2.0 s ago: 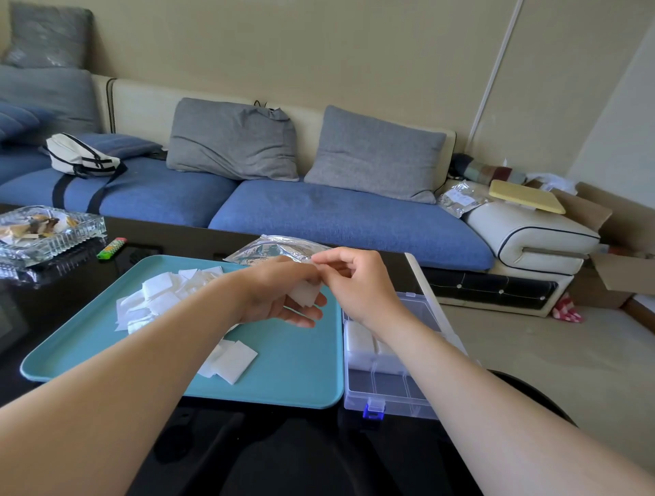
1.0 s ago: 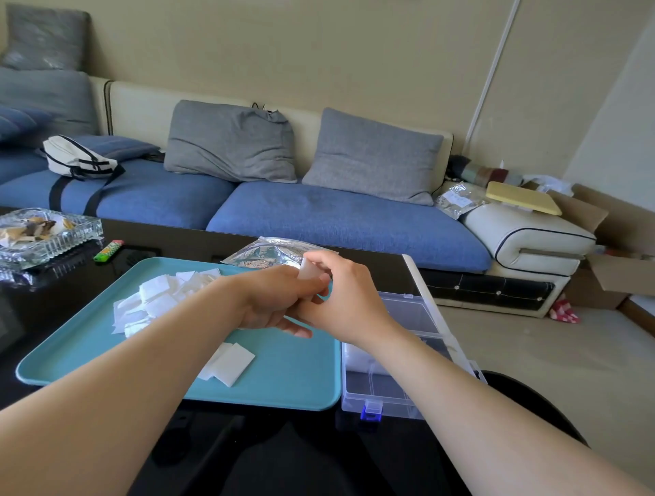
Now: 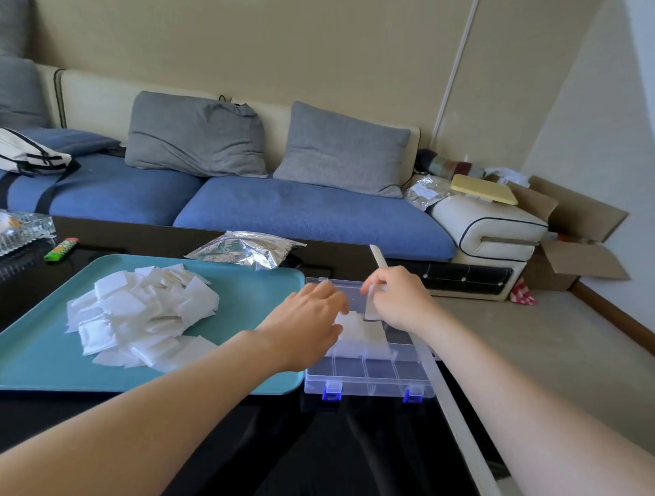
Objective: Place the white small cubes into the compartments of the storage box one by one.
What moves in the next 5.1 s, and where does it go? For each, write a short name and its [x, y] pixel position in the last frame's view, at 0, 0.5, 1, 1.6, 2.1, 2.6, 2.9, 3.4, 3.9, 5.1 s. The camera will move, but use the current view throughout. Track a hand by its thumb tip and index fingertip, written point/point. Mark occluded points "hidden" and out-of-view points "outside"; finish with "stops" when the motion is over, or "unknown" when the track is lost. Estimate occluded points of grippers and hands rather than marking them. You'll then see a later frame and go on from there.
small stack of white pads: [372, 305] [368, 326] [363, 332] hidden hidden hidden hidden hidden hidden hidden
small stack of white pads: hidden hidden hidden hidden [190, 349] [226, 340] [238, 333] [258, 337] [270, 327] [261, 279]
left hand: [342, 319]/[349, 304] [344, 331]/[355, 323] [337, 333]/[349, 329] [182, 324]/[199, 322] [159, 346]/[184, 332] [164, 368]/[184, 336] [162, 362]/[181, 341] [244, 319]/[239, 315] [246, 283]/[243, 286] [242, 294]/[261, 272]
right hand: [378, 284]/[362, 291] [371, 320]/[367, 307] [373, 325]/[374, 320] [264, 323]/[266, 322] [162, 368]/[189, 331] [223, 349]/[223, 344] [244, 338]/[229, 322] [267, 351]/[256, 326] [277, 319]/[268, 319] [265, 274]/[272, 266]

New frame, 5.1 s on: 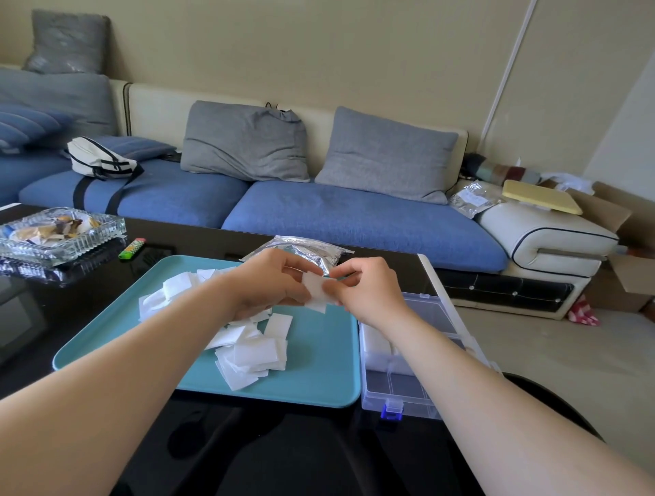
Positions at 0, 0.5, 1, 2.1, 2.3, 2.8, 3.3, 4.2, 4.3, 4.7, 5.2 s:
small stack of white pads: [319, 288] [318, 279] [322, 274] [304, 294] [306, 289] [314, 262] [318, 272] [435, 334] [436, 334] [423, 342] [419, 345]
left hand: [301, 302]/[319, 281] [305, 300]/[317, 268] [308, 287]/[304, 261] [314, 289]/[321, 297] [323, 273]/[331, 284] [340, 278]/[341, 289] [330, 292]/[345, 301] [398, 340]/[416, 327] [389, 350]/[422, 337] [389, 349]/[414, 342] [390, 347]/[414, 341]
right hand: [323, 283]/[329, 276] [328, 275]/[333, 269] [341, 274]/[332, 270] [317, 282]/[314, 262] [290, 312]/[300, 267] [307, 295]/[306, 262] [322, 287]/[298, 262] [434, 314]/[421, 319] [441, 320]/[426, 323] [433, 333]/[431, 323] [425, 340]/[446, 328]

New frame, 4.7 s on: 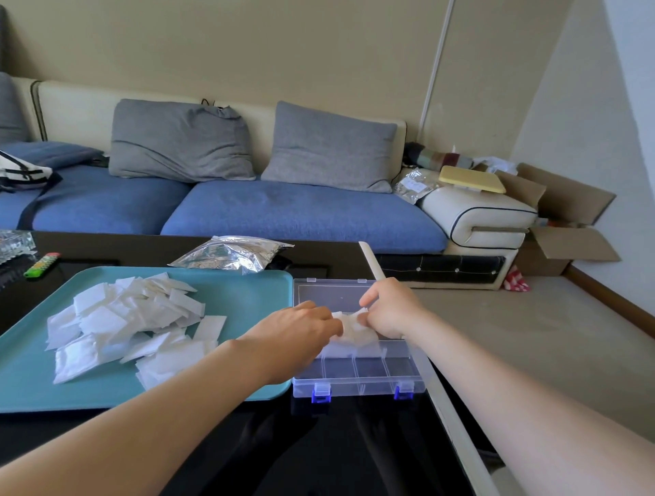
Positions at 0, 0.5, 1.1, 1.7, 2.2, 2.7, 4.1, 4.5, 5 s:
small stack of white pads: hidden hidden hidden hidden hidden [195, 351] [214, 313] [204, 304] [231, 295]
white square pad: hidden hidden hidden hidden hidden hidden hidden [231, 313] [256, 327]
left hand: [320, 335]/[344, 325] [320, 333]/[344, 324] [318, 334]/[342, 324] [240, 293]/[260, 300] [188, 333]/[191, 328] [191, 370]/[193, 345] [217, 333]/[201, 310] [230, 295]/[223, 295] [241, 266]/[255, 284]
right hand: [363, 314]/[362, 305] [357, 322]/[377, 308] [369, 324]/[382, 305] [312, 304]/[311, 305] [240, 322]/[241, 325] [220, 337]/[227, 333] [239, 308]/[229, 298] [264, 279]/[259, 279] [247, 279]/[245, 271]

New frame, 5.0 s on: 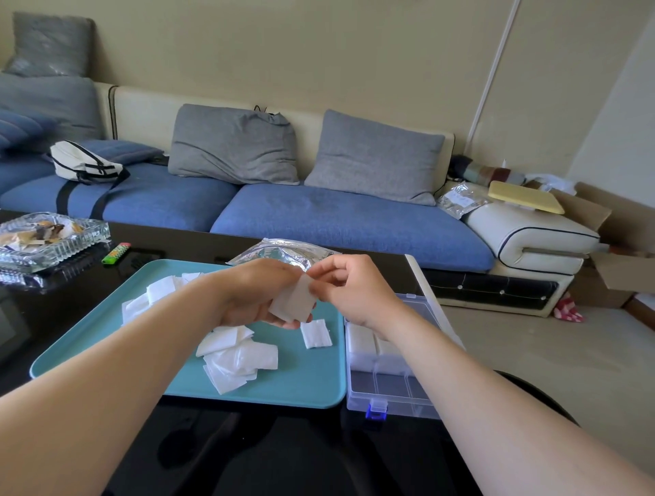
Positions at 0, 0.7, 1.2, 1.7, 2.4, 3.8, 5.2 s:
small stack of white pads: [293, 300] [297, 292] [308, 278] [284, 290] [274, 285] [305, 285] [278, 285]
white square pad: [315, 333] [315, 333] [315, 333] [312, 333] [306, 317] [305, 285] hidden
white square pad: [260, 356] [260, 356] [260, 356] [260, 356] [260, 356] [260, 356] [279, 350]
left hand: [304, 272]/[315, 291] [304, 275]/[325, 287] [311, 303]/[321, 299] [278, 293]/[290, 303] [280, 252]/[295, 286] [311, 279]/[334, 283] [263, 287]/[280, 281]
right hand: [309, 286]/[308, 277] [295, 291]/[301, 256] [292, 307]/[295, 271] [329, 316]/[319, 307] [299, 314]/[297, 309] [302, 266]/[313, 263] [286, 341]/[291, 337]

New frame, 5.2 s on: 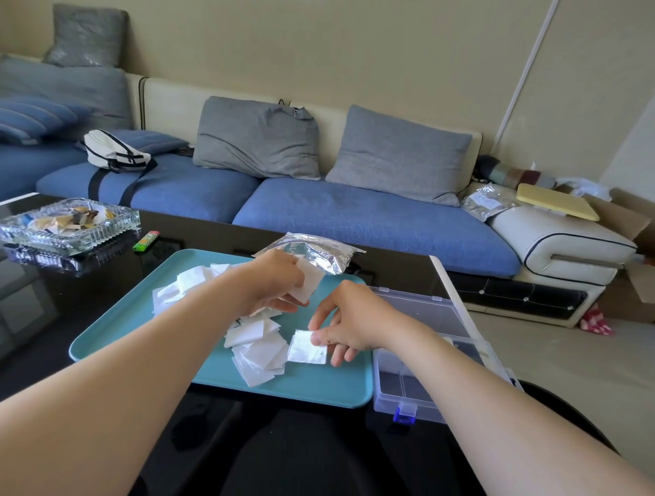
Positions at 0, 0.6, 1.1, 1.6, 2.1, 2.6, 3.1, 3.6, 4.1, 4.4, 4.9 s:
small stack of white pads: [306, 280] [317, 288] [328, 288] [330, 292] [327, 282] [322, 285] [321, 281] [320, 273] [326, 278] [316, 279] [290, 268]
white square pad: [308, 347] [331, 303] [332, 290] [330, 292] hidden hidden hidden hidden hidden hidden hidden
left hand: [292, 282]/[308, 276] [302, 299]/[323, 293] [322, 293]/[337, 288] [325, 283]/[339, 290] [313, 277]/[330, 285] [312, 277]/[333, 285] [312, 278]/[336, 286] [314, 274]/[336, 283] [316, 284]/[332, 284] [306, 284]/[323, 281] [276, 270]/[289, 265]
right hand: [314, 338]/[318, 333] [353, 297]/[330, 303] [333, 283]/[335, 286] [328, 284]/[338, 280] [312, 306]/[325, 273] [330, 269]/[332, 277] [332, 272]/[332, 279] [328, 279]/[323, 285] [311, 295]/[323, 263] [311, 300]/[325, 256] [253, 323]/[262, 312]

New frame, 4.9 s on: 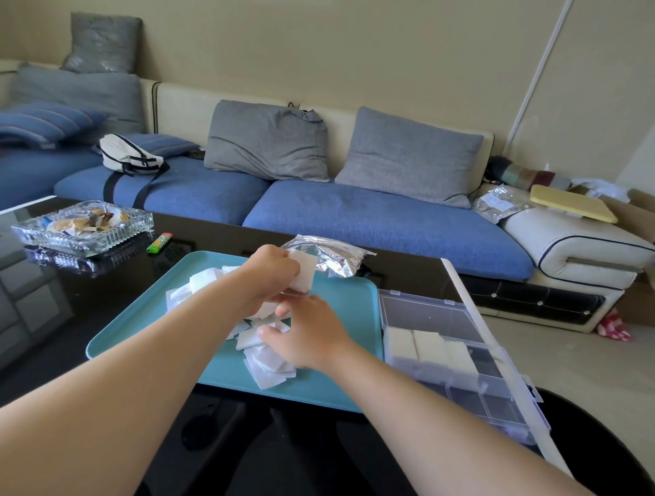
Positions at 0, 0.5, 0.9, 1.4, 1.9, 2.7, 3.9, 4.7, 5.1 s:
small stack of white pads: [302, 271] [299, 269] [326, 288] [352, 283] [355, 291] [467, 344] [462, 356] [452, 358] [466, 362]
white square pad: [256, 336] [272, 321] [328, 289] hidden hidden hidden hidden hidden hidden
left hand: [287, 273]/[300, 267] [283, 276]/[299, 269] [320, 290]/[332, 288] [342, 278]/[363, 280] [351, 299]/[347, 281] [426, 350]/[440, 344] [413, 365]/[470, 349] [410, 360]/[455, 346] [359, 314]/[373, 323]
right hand: [265, 325]/[273, 314] [291, 319]/[288, 319] [339, 276]/[334, 268] [362, 270]/[361, 265] [362, 278]/[353, 269] [460, 329]/[449, 330] [467, 365]/[451, 348] [476, 354]/[459, 343] [461, 328]/[442, 320]

